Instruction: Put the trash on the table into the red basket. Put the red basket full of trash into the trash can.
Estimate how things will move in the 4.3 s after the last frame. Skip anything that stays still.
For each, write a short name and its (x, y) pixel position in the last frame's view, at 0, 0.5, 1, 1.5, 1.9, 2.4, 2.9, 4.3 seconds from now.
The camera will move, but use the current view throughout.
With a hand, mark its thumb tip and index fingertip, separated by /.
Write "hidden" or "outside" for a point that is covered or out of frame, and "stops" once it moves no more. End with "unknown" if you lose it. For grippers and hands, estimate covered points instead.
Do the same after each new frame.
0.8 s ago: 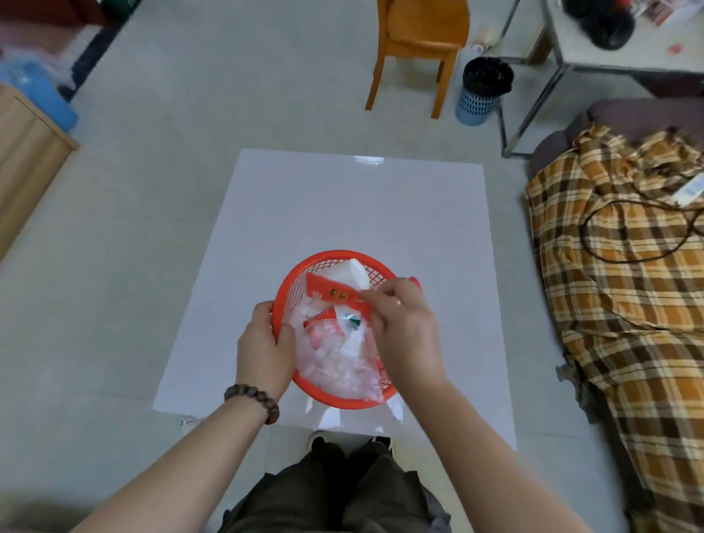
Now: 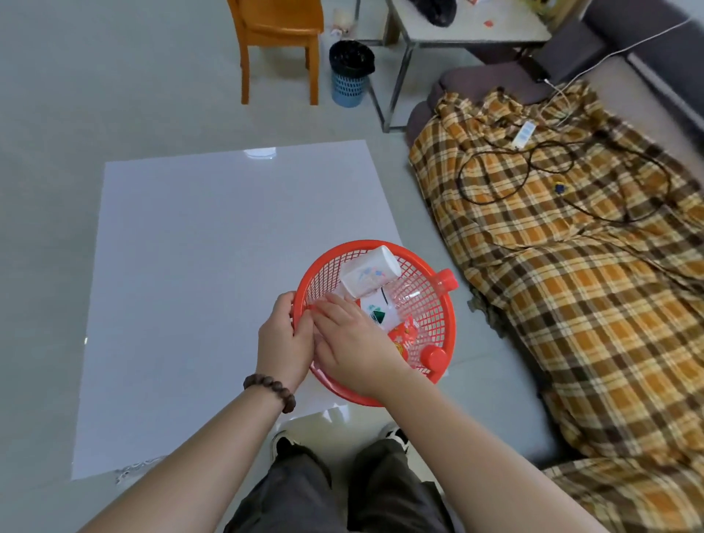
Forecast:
red plastic basket: (374, 322) (493, 291) (597, 263) (552, 185) (517, 122) (467, 75) (428, 19) (360, 95)
clear plastic bag with red label: (321, 343) (485, 317) (594, 277) (552, 198) (519, 133) (468, 82) (428, 26) (359, 99)
left hand: (308, 306)/(312, 300) (435, 278)/(440, 271) (540, 248)/(556, 246) (507, 179)/(513, 176) (477, 123)/(481, 116) (432, 73)/(433, 68) (397, 12)/(394, 16) (347, 97)/(338, 93)
right hand: (316, 328)/(311, 302) (550, 294)/(549, 257) (643, 253)/(646, 237) (586, 169)/(585, 160) (549, 99)/(544, 96) (492, 56)/(490, 56) (450, 6)/(451, 8) (370, 91)/(372, 90)

